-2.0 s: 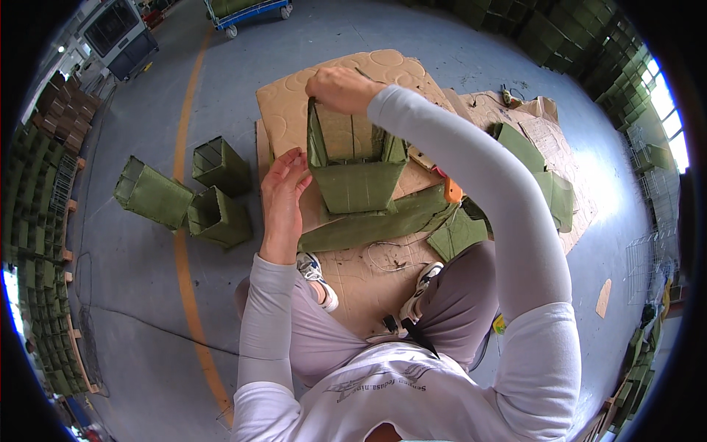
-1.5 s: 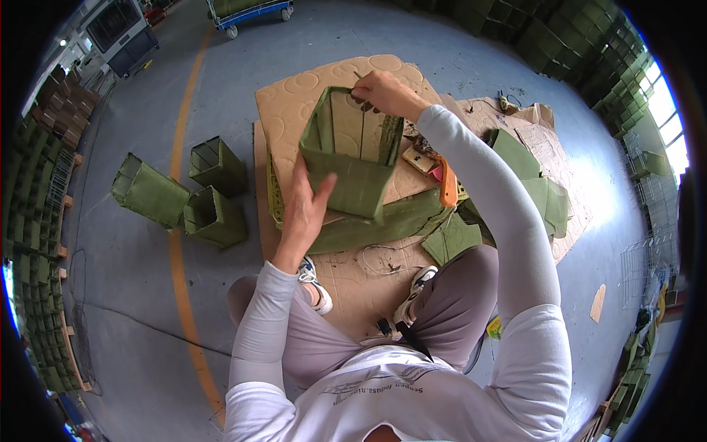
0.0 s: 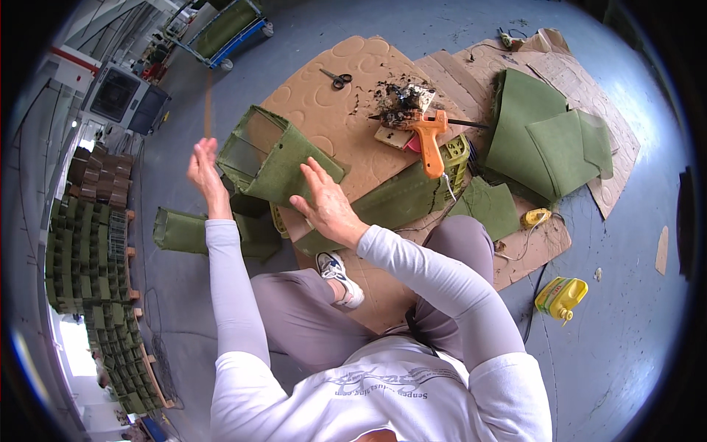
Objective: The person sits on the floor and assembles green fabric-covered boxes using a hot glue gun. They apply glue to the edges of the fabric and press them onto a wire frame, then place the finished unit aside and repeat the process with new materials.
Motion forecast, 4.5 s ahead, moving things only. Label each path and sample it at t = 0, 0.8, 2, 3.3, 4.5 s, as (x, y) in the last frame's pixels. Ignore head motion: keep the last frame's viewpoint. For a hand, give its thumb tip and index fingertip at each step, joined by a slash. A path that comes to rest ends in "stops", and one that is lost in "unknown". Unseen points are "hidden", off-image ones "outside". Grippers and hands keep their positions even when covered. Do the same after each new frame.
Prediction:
green fabric-covered box: (276, 158) (292, 163) (236, 179) (203, 228) (209, 226)
left hand: (201, 145)/(211, 135) (281, 137)/(273, 138) (166, 162)/(174, 165) (188, 233)/(186, 230) (328, 228)/(315, 209)
right hand: (297, 201)/(308, 166) (332, 228)/(336, 197) (354, 257)/(361, 241) (390, 143)/(377, 149) (362, 170)/(363, 172)

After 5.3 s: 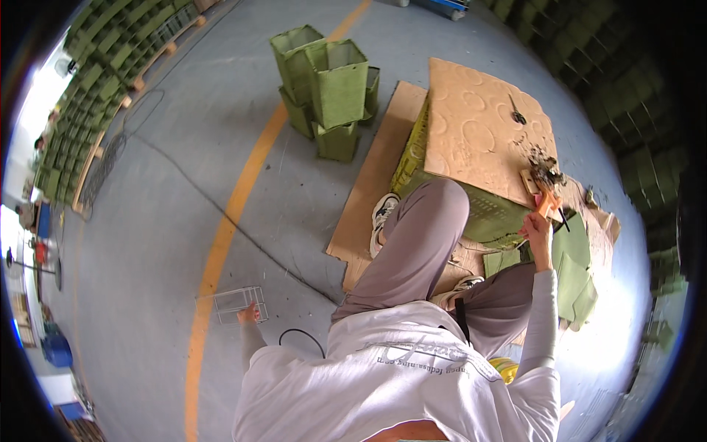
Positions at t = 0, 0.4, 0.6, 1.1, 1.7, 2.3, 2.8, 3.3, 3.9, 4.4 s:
metal wire frame: (234, 305) (211, 226) (337, 62) (502, 161) (496, 137) (488, 137) stops
large folded green fabric sheet: (574, 290) (574, 290) (574, 290) (574, 290) (574, 290) (574, 290) (574, 290) (558, 290) (553, 267) (540, 262)
left hand: (250, 300)/(249, 307) (176, 242)/(198, 255) (276, 112)/(284, 129) (488, 145)/(482, 136) (521, 156)/(523, 147) (538, 218)/(542, 217) (484, 213)/(487, 212) (447, 225)/(447, 224) (454, 227)/(454, 226) (453, 235)/(454, 234)
right hand: (526, 217)/(524, 219) (526, 220)/(524, 221) (524, 225)/(523, 226) (526, 246)/(526, 245) (561, 237)/(558, 242) (503, 372)/(503, 371) (535, 322)/(533, 322) (545, 314)/(539, 318) (547, 277)/(544, 275) (562, 284)/(562, 281)

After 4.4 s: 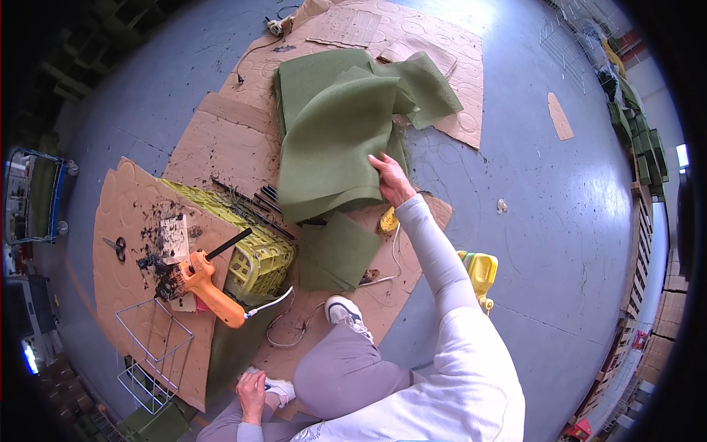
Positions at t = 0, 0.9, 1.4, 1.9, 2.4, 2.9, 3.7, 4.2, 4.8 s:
notched green fabric sheet: (425, 88) (425, 88) (425, 88) (418, 83) (448, 90) (549, 175) (498, 185) (458, 121) outside
large folded green fabric sheet: (337, 144) (334, 171) (334, 171) (334, 171) (334, 171) (334, 171) (334, 171) (340, 182) (334, 156)
left hand: (263, 377)/(262, 375) (270, 379)/(269, 376) (267, 390)/(267, 386) (261, 391)/(260, 390) (265, 385)/(263, 382) (272, 372)/(272, 369) (423, 126)/(434, 137) (429, 70)/(438, 84) unknown
right hand: (370, 155)/(365, 150) (380, 196)/(377, 200) (446, 131)/(437, 130) (440, 113)/(431, 118) (512, 125)/(508, 121) (610, 196)/(601, 184) (481, 201)/(463, 185) (434, 173)/(440, 186) (397, 77)/(397, 76)

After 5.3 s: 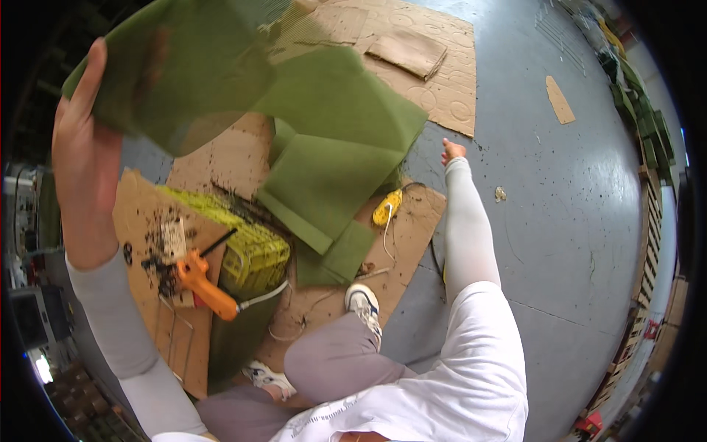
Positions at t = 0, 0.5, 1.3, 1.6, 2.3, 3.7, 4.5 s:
notched green fabric sheet: (182, 72) (130, 195) (271, 376) (605, 257) (318, 359) (173, 316) (100, 324)
right hand: (445, 138)/(450, 144) (373, 170)/(338, 191) (445, 338)/(421, 317) (636, 314)/(637, 306) unknown

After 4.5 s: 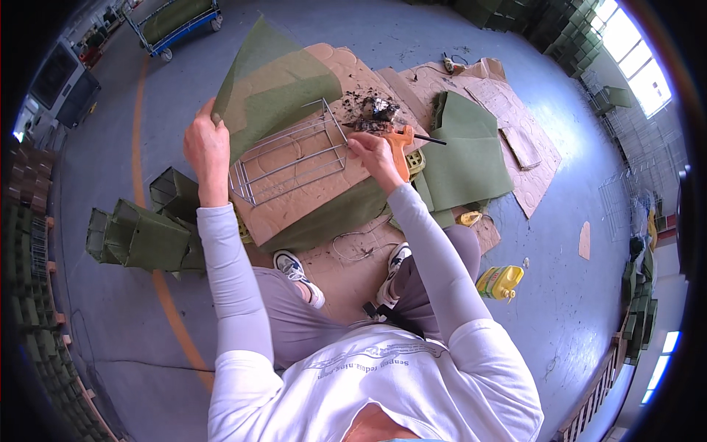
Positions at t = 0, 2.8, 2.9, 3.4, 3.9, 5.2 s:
notched green fabric sheet: (271, 88) (264, 99) (262, 100) (268, 103) (263, 101) (262, 105)
left hand: (216, 120)/(213, 102) (218, 130)/(215, 116) (218, 131)/(214, 117) (219, 132)/(216, 119) stops
right hand: (352, 141)/(351, 139) (367, 185)/(363, 182) (380, 179)/(377, 177) (526, 204)/(523, 210) (285, 231)/(284, 237) (555, 256)/(553, 263)

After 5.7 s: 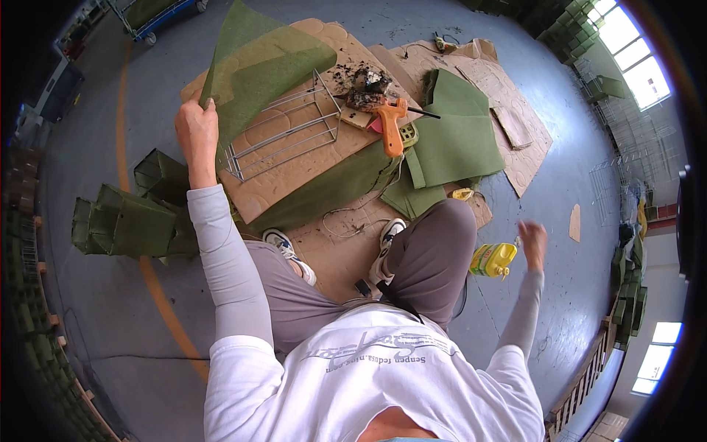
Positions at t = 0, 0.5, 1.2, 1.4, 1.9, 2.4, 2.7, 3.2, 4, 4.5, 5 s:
notched green fabric sheet: (260, 69) (262, 65) (262, 71) (267, 67) (298, 128) (288, 134) (285, 124) (279, 123) (262, 117) (266, 118) (275, 110)
left hand: (210, 98)/(205, 92) (214, 99)/(211, 91) (211, 101)/(209, 89) (217, 99)/(213, 84) (292, 149)/(278, 116) (236, 97)/(227, 106) (220, 79)/(213, 74) (207, 92)/(195, 93) (201, 179)/(215, 168) (235, 374)/(241, 370) (192, 292)/(189, 287)
right hand: (518, 224)/(521, 229) (339, 143)/(345, 133) (526, 321)/(527, 327) (547, 282)/(547, 281) (364, 84)/(348, 102) (346, 83)/(342, 91) (339, 69)/(334, 69) (315, 63)/(317, 61) (278, 142)/(267, 112) (277, 139)/(267, 111) (269, 142)/(260, 109)

